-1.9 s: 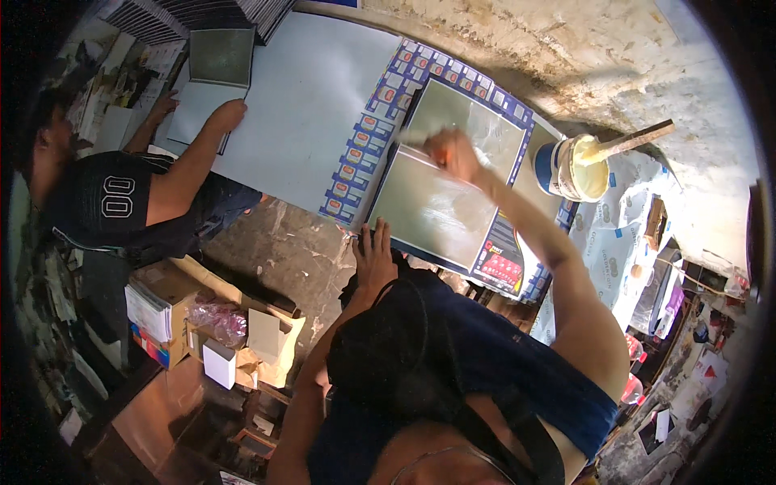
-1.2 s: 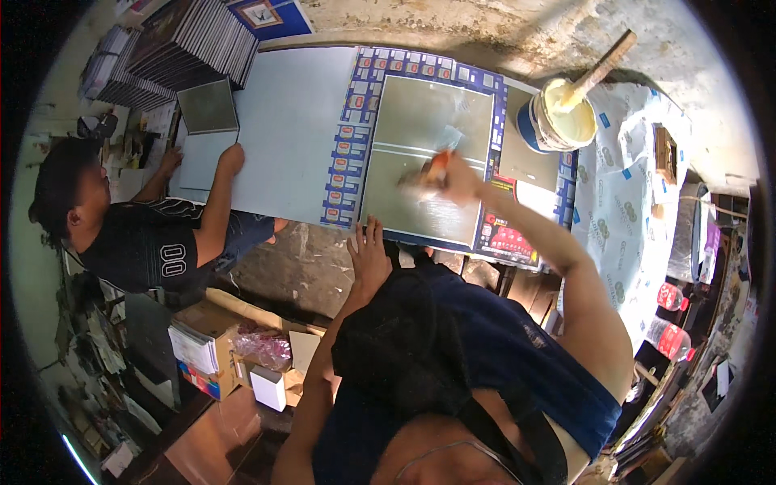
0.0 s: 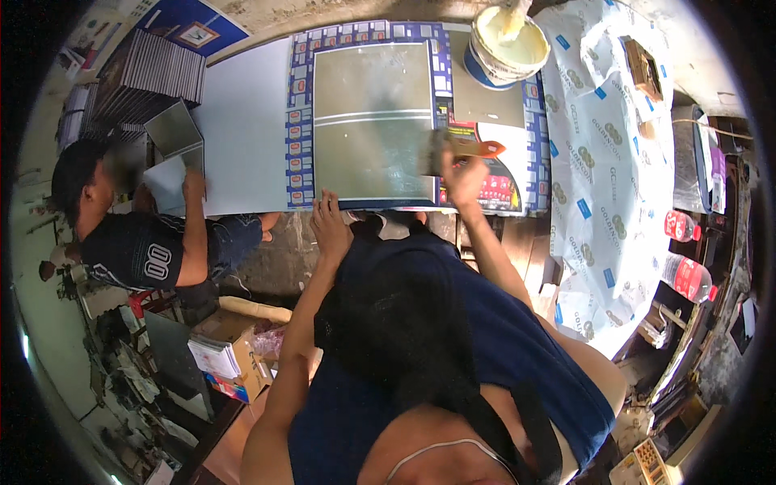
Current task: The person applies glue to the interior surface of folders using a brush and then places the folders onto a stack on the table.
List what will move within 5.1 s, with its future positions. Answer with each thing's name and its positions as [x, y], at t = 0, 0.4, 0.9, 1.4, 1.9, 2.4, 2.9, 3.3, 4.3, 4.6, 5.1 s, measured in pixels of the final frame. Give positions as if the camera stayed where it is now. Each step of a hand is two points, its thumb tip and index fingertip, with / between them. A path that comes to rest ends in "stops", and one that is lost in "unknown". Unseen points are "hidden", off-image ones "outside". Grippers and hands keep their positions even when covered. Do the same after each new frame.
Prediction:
glue brush with orange handle: [458, 148] [446, 177] [472, 227] [363, 145] [334, 107] [390, 149] [337, 171] [329, 197] [313, 158] [342, 242] [377, 204]
left hand: [341, 220]/[333, 191] [339, 218]/[333, 190] [337, 213]/[340, 190] [367, 49]/[362, 49] [383, 44]/[373, 49] [380, 51]/[371, 53] [380, 63]/[368, 66] [380, 69]/[373, 67] [375, 65]/[368, 58] [374, 66]/[367, 60] [331, 219]/[328, 194]
right hand: [445, 145]/[451, 146] [433, 173]/[443, 165] [473, 215]/[482, 223] [358, 146]/[356, 138] [333, 120]/[325, 104] [374, 146]/[377, 140] [338, 187]/[331, 171] [331, 207]/[327, 186] [321, 162]/[314, 153] [345, 241]/[340, 230] [365, 195]/[381, 197]

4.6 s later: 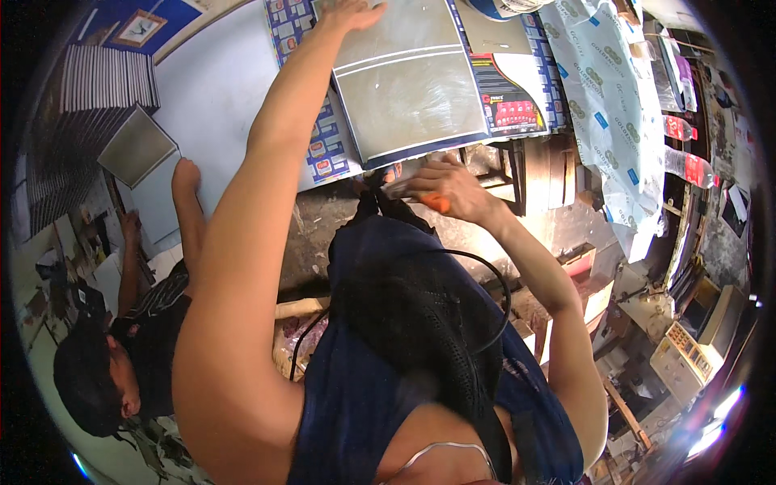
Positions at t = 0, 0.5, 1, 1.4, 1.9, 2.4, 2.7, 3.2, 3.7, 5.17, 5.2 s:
glue brush with orange handle: [418, 194] [441, 145] [476, 120] [542, 120] [511, 103] [497, 37] outside outside outside [397, 46] [413, 41]
left hand: [384, 6]/[365, 3] [379, 176]/[369, 149] [374, 180]/[366, 150] [374, 178]/[365, 150] [375, 173]/[364, 149] [422, 131]/[407, 109] [428, 140]/[410, 118] [431, 141]/[413, 117] [443, 141]/[418, 118] [409, 136]/[361, 128] [409, 136]/[360, 128]
right hand: [421, 193]/[412, 181] [428, 137]/[442, 137] [462, 109]/[468, 117] [530, 109]/[532, 122] [505, 96]/[512, 106] [490, 38]/[492, 32] outside outside outside [389, 47]/[392, 42] [406, 43]/[410, 39]

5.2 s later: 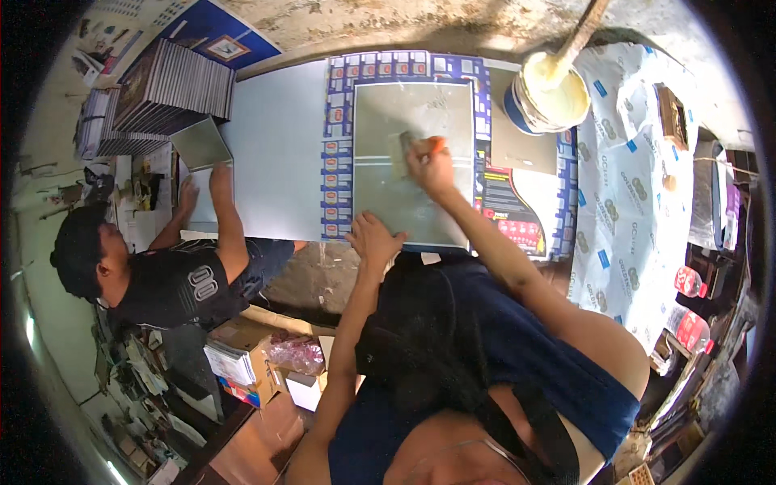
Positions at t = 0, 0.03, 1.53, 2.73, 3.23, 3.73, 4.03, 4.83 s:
glue brush with orange handle: [416, 149] [432, 147] [484, 74] [438, 85] [412, 60] [461, 74] [477, 72] [365, 75]
right hand: [408, 149]/[414, 144] [425, 148]/[431, 145] [467, 66]/[482, 75] [432, 86]/[435, 78] [401, 60]/[407, 54] [457, 63]/[468, 62] [471, 65]/[487, 67] [365, 74]/[362, 68]

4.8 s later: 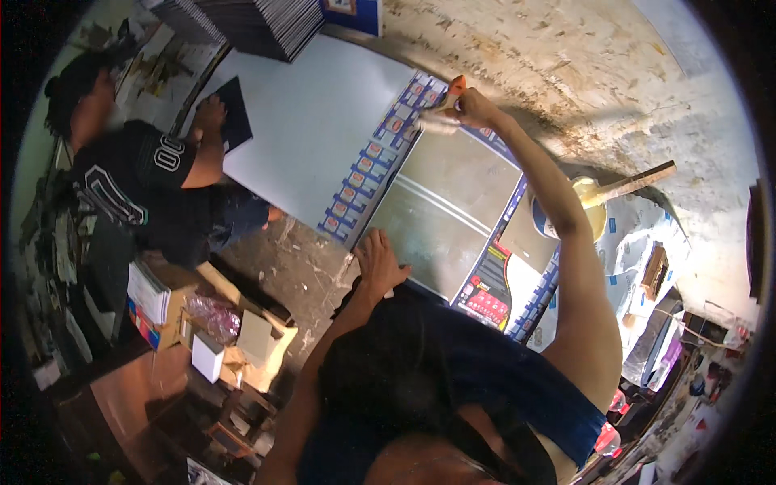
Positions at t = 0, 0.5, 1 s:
glue brush with orange handle: [445, 107] [439, 216] [442, 199]
right hand: [446, 107]/[446, 99] [442, 221]/[437, 214] [442, 211]/[439, 201]

